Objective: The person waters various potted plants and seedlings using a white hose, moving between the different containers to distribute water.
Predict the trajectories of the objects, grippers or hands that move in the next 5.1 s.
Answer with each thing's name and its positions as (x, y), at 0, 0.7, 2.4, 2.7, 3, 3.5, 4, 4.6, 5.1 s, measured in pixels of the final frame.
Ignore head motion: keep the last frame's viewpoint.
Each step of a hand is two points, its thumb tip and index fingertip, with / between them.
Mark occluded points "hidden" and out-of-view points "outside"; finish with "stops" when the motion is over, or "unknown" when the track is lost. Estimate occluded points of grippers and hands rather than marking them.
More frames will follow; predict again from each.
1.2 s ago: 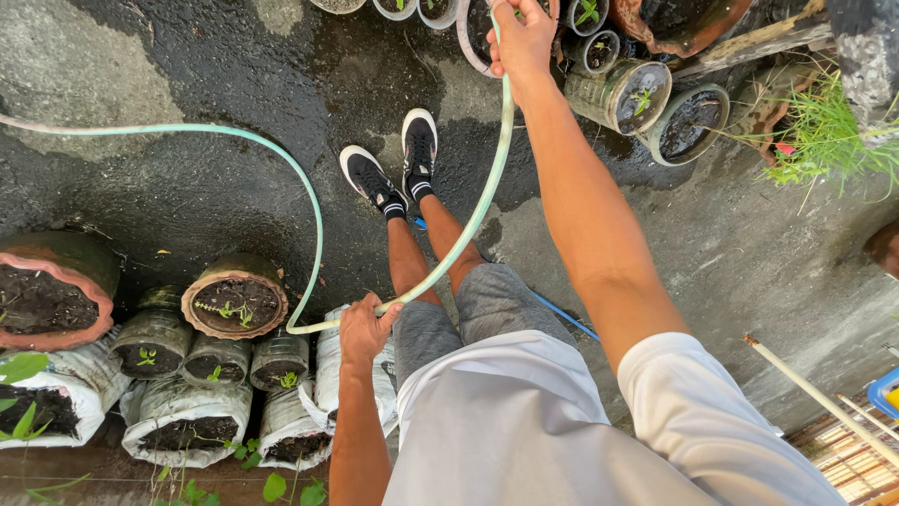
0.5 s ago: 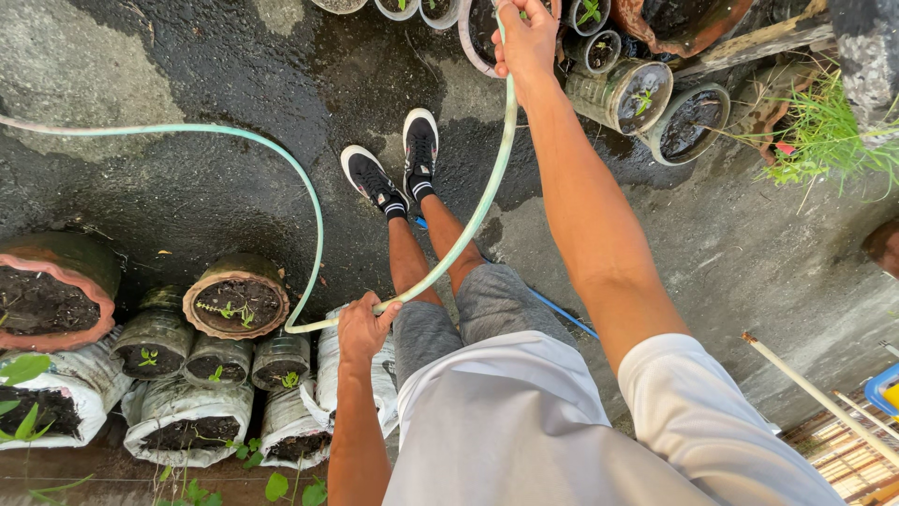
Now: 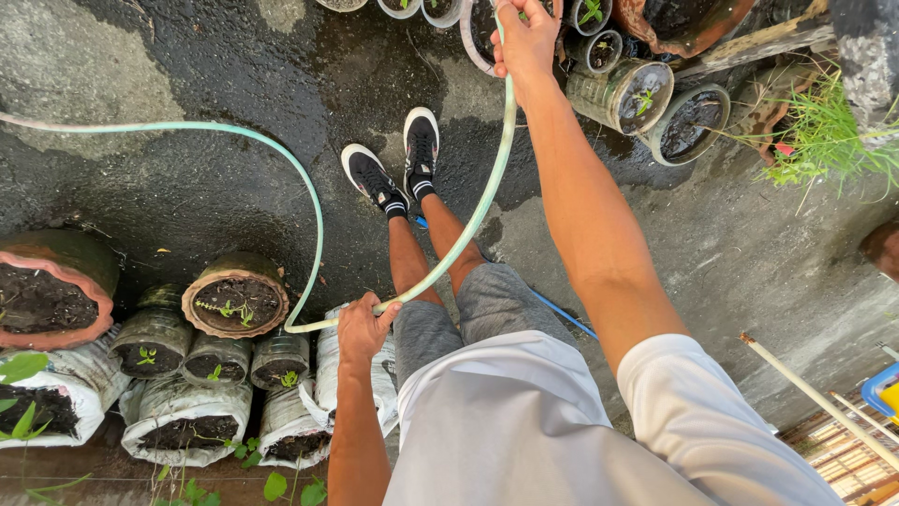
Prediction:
pale green-white garden hose: (472, 229) (457, 198) (465, 66) (460, 65) (458, 57) (458, 70) (486, 104) (494, 126) (487, 121)
left hand: (402, 304)/(378, 315) (361, 271)/(355, 286) unknown
right hand: (502, 3)/(498, 15) outside outside outside outside outside outside outside outside

